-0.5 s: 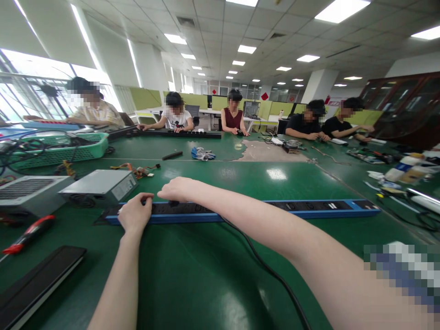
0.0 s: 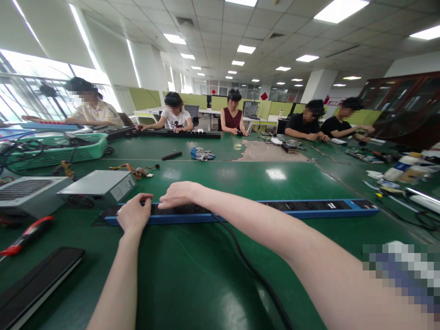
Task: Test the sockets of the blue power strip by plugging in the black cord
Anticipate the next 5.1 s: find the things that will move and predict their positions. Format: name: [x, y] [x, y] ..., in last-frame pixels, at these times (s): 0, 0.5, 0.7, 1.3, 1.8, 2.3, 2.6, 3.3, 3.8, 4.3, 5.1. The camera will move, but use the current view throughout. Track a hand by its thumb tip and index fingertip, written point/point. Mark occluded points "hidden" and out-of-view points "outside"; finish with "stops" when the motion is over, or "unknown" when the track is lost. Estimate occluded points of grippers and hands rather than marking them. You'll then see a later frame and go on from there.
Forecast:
black power cord with plug: [244, 258] [244, 257] [244, 257] [244, 258] [244, 262] [245, 259] [246, 254] [265, 262] [263, 262] [265, 263] [270, 259]
left hand: [151, 198]/[150, 197] [152, 198]/[150, 197] [152, 198]/[150, 197] [151, 198]/[150, 197] [151, 198]/[149, 197] [151, 198]/[149, 197] [151, 197]/[149, 197] [151, 198]/[149, 197] [174, 198]/[175, 193] [174, 199]/[176, 196] [176, 196]/[179, 195]
right hand: [168, 205]/[170, 206] [167, 206]/[170, 209] [168, 207]/[169, 210] [167, 208]/[169, 211] [164, 208]/[166, 211] [167, 203]/[166, 205] [170, 195]/[168, 197] [179, 207]/[180, 209] [178, 205]/[180, 210] [179, 204]/[181, 208] [236, 195]/[233, 188]

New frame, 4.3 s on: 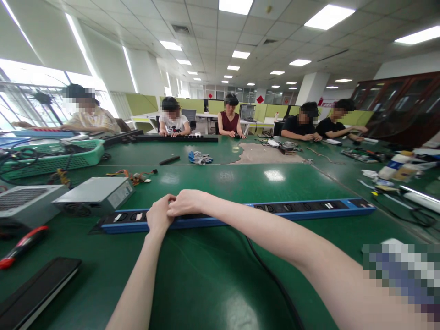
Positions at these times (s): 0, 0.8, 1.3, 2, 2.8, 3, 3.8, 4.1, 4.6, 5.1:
black power cord with plug: [265, 266] [269, 261] [251, 267] [240, 273] [242, 276] [243, 275] [271, 264] [281, 260] [290, 260] [285, 263]
left hand: [173, 204]/[175, 201] [175, 201]/[178, 200] [207, 199]/[210, 198] [213, 203]/[216, 203] [214, 202]/[216, 205] [214, 202]/[217, 204] [213, 203]/[217, 203] [213, 203]/[217, 203] [214, 202]/[219, 202] [219, 202]/[223, 199]
right hand: [178, 209]/[180, 212] [234, 198]/[231, 191] [224, 206]/[225, 204] [218, 205]/[218, 203] [221, 204]/[219, 203] [221, 203]/[221, 202] unknown

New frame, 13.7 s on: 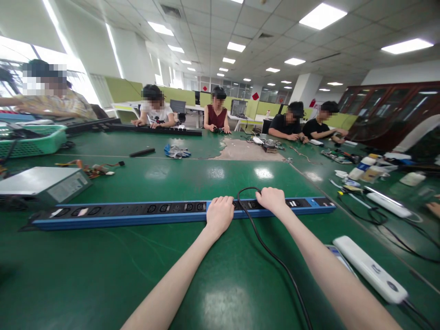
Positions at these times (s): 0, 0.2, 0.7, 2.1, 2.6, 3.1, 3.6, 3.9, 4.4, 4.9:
black power cord with plug: [267, 248] [268, 247] [265, 247] [278, 244] [280, 248] [278, 251] [274, 250] [275, 252] [273, 255] [270, 252]
right hand: [258, 192]/[266, 196] [258, 191]/[266, 196] [259, 192]/[265, 198] [299, 191]/[303, 187] [304, 186]/[304, 190] [308, 187]/[310, 186] [292, 203]/[292, 201] [291, 204]/[289, 197] [290, 203]/[285, 199] [287, 202]/[284, 199]

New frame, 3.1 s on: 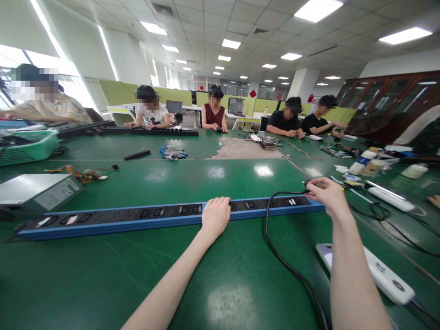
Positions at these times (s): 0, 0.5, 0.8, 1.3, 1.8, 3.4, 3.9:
right hand: [306, 186]/[309, 184] [290, 203]/[290, 200] [289, 203]/[287, 196] [288, 203]/[283, 199] [284, 201]/[281, 198] [288, 194]/[295, 202] unknown

